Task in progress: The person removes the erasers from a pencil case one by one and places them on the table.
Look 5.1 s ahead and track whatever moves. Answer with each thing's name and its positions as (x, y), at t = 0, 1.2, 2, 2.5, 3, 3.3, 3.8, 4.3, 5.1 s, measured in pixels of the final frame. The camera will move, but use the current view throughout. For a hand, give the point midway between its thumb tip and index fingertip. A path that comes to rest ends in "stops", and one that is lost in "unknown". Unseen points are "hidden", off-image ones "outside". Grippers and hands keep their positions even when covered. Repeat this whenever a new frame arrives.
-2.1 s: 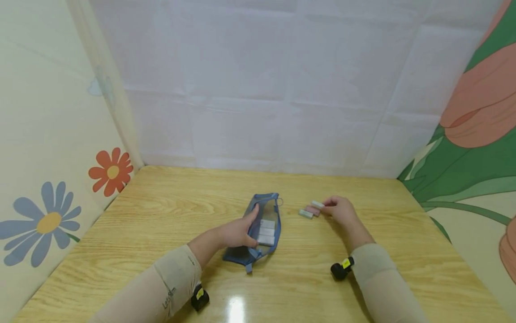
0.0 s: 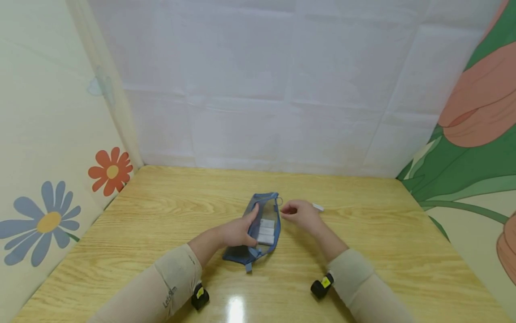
short gray-white eraser: (267, 223) (267, 223) (267, 222) (268, 223) (272, 221) (280, 215) (294, 211) (293, 220) (292, 221)
right hand: (273, 214) (263, 223) (263, 223) (265, 224) (269, 222) (277, 218) (291, 214) (290, 221) (288, 223)

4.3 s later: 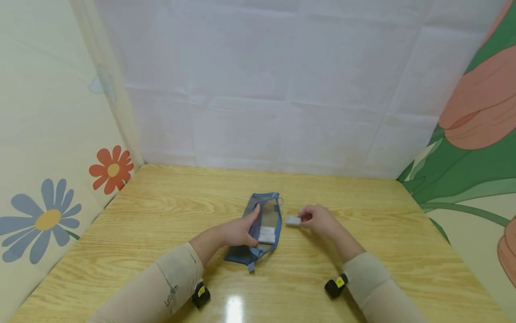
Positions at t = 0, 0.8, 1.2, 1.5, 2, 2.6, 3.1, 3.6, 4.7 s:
long white eraser: (268, 231) (268, 231) (268, 231) (268, 231) (268, 231) (268, 231) (268, 231) (268, 230) (277, 224)
right hand: (291, 222) (289, 223) (289, 222) (289, 218) (278, 216) (265, 230) (264, 232) (263, 232) (276, 223)

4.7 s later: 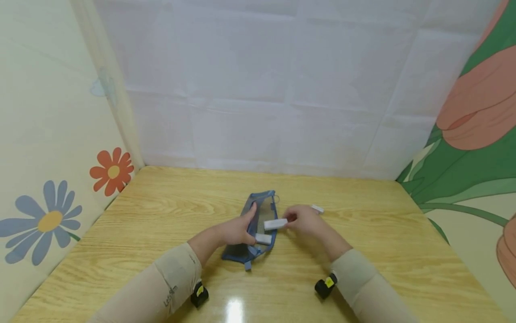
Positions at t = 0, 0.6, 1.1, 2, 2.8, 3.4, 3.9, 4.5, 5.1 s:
long white eraser: (276, 224) (292, 221) (298, 230) stops
long white eraser: (263, 239) (263, 239) (263, 239) (263, 239) (263, 239) (263, 239) (263, 238) (267, 237) (282, 223)
right hand: (275, 224) (292, 222) (298, 229) (299, 230) (282, 220) (262, 232) (257, 239) (262, 237) (282, 223)

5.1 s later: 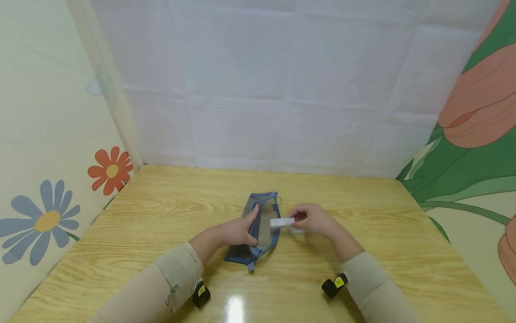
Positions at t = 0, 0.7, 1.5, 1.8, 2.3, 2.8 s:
long white eraser: (282, 223) (309, 215) (312, 220) stops
right hand: (282, 223) (308, 216) (311, 220) stops

